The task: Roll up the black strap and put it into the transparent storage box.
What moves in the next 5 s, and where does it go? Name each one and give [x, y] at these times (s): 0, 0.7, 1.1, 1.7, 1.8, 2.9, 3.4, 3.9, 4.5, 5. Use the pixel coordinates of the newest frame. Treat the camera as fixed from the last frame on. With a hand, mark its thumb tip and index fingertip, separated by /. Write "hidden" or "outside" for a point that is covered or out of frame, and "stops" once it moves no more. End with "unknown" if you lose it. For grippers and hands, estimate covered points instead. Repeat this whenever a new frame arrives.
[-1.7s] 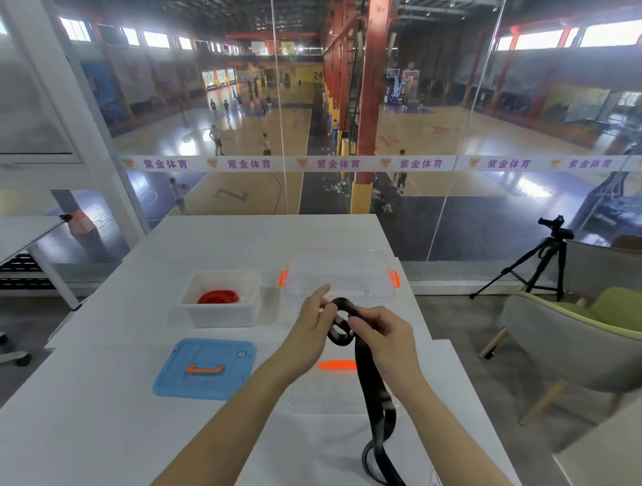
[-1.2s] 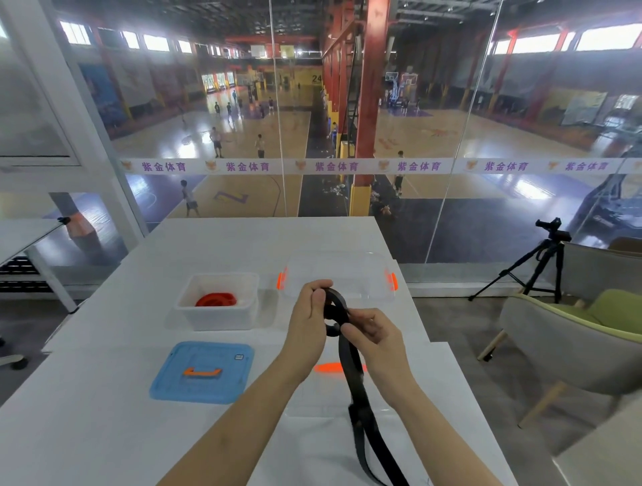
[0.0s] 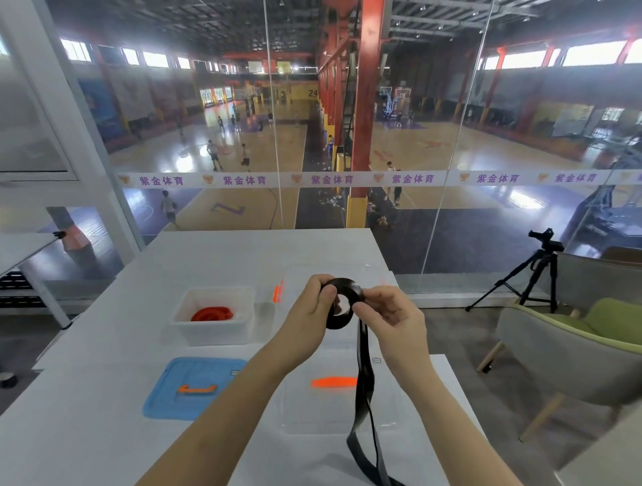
black strap: [348, 319] [345, 316] [342, 302] [348, 317] [349, 319] [344, 303] [349, 314] [347, 300] [349, 312] [352, 312]
left hand: [329, 285]/[341, 287] [334, 285]/[343, 273] [320, 271]/[335, 274] [338, 287]/[346, 272] [339, 287]/[347, 277] [328, 273]/[338, 258] [340, 277]/[351, 271] [320, 272]/[333, 265] [332, 284]/[335, 269] [336, 267]/[351, 270]
right hand: [356, 308]/[361, 295] [354, 303]/[352, 287] [349, 308]/[353, 294] [357, 300]/[356, 289] [357, 297]/[359, 291] [358, 290]/[358, 279] [359, 295]/[361, 282] [360, 304]/[364, 288] [366, 297]/[367, 285] [367, 297]/[367, 278]

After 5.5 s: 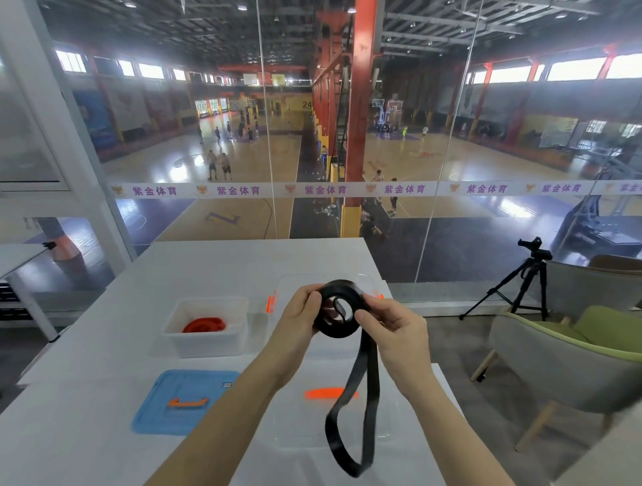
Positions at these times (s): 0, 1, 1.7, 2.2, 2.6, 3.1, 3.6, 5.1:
black strap: [342, 328] [338, 324] [345, 329] [342, 322] [343, 339] [338, 322] [337, 346] [317, 312]
left hand: [316, 292]/[331, 289] [309, 290]/[321, 283] [341, 289]/[347, 289] [316, 277]/[334, 283] [341, 293]/[350, 284] [309, 285]/[324, 287] [331, 301]/[343, 295] [287, 285]/[309, 286]
right hand: [359, 314]/[361, 297] [351, 317]/[359, 306] [353, 308]/[356, 293] [359, 312]/[366, 293] [356, 311]/[356, 297] [351, 314]/[355, 303] [349, 320]/[349, 315] [338, 307]/[337, 301]

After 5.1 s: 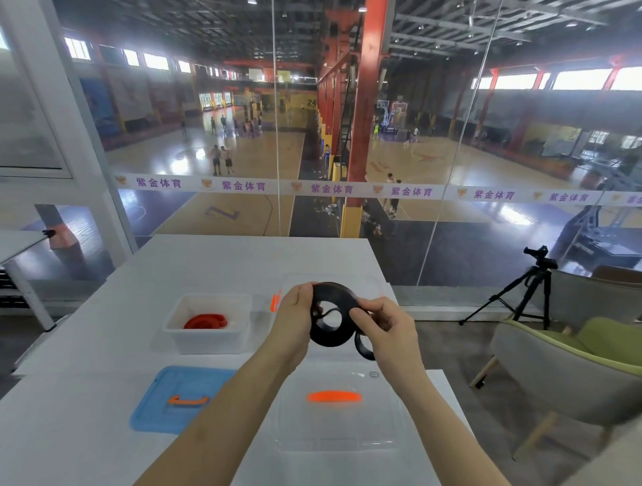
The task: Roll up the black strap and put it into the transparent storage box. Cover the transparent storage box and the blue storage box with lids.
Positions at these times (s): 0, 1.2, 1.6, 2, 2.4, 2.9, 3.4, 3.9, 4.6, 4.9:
black strap: [333, 316] [299, 338] [315, 296] [311, 288] [315, 280] [305, 311] [303, 322] stops
left hand: [303, 287]/[324, 289] [287, 308]/[303, 318] [296, 283]/[311, 287] [295, 277]/[305, 282] [280, 295]/[282, 288] [278, 306]/[278, 285] [276, 311]/[277, 285] [284, 306]/[278, 285] [284, 317]/[283, 301] [280, 369]/[283, 353]
right hand: [356, 312]/[355, 306] [312, 324]/[321, 315] [328, 289]/[333, 276] [324, 286]/[327, 275] [326, 278]/[327, 273] [312, 304]/[314, 300] [310, 317]/[313, 313] [309, 316]/[319, 312] [317, 300]/[314, 295] [348, 354]/[345, 343]

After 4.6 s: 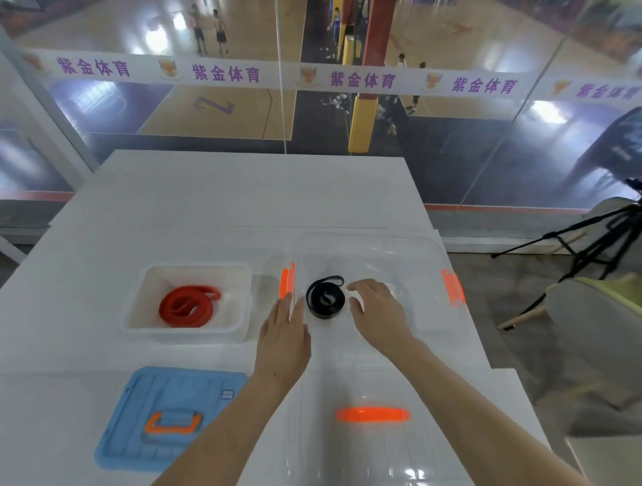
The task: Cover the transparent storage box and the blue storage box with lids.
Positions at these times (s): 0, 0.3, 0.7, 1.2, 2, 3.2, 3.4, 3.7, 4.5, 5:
transparent lid with orange handle: [372, 419] [372, 419] [372, 419] [369, 437] [377, 329] [369, 285] [369, 285] [370, 285] [373, 284] [377, 283]
left hand: [302, 327]/[299, 298] [301, 419]/[304, 390] [301, 437]/[288, 406] [311, 456]/[290, 425] [292, 349]/[279, 321] [294, 279]/[291, 280] [295, 281]/[280, 287] [289, 284]/[292, 287] [295, 283]/[294, 289] [314, 296]/[301, 269]
right hand: [357, 299]/[351, 289] [412, 405]/[407, 387] [439, 437]/[443, 409] [445, 458]/[455, 434] [466, 359]/[470, 342] [459, 283]/[457, 276] [455, 279]/[464, 281] [458, 283]/[457, 286] [457, 282]/[454, 285] [440, 298]/[446, 282]

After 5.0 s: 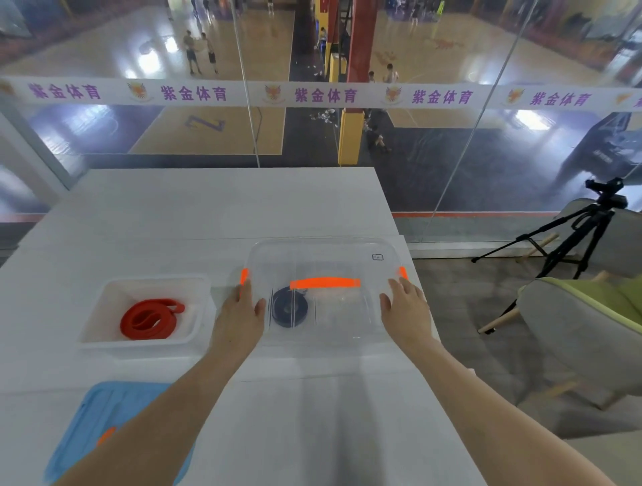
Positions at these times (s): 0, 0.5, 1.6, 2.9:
blue lid with orange handle: [110, 426] [110, 426] [127, 439] [142, 312]
left hand: [261, 302]/[248, 276] [210, 411]/[201, 382] [71, 450]/[76, 421] [87, 318]/[95, 326]
right hand: [385, 298]/[392, 283] [284, 383]/[285, 362] [164, 448]/[180, 426] [171, 325]/[187, 309]

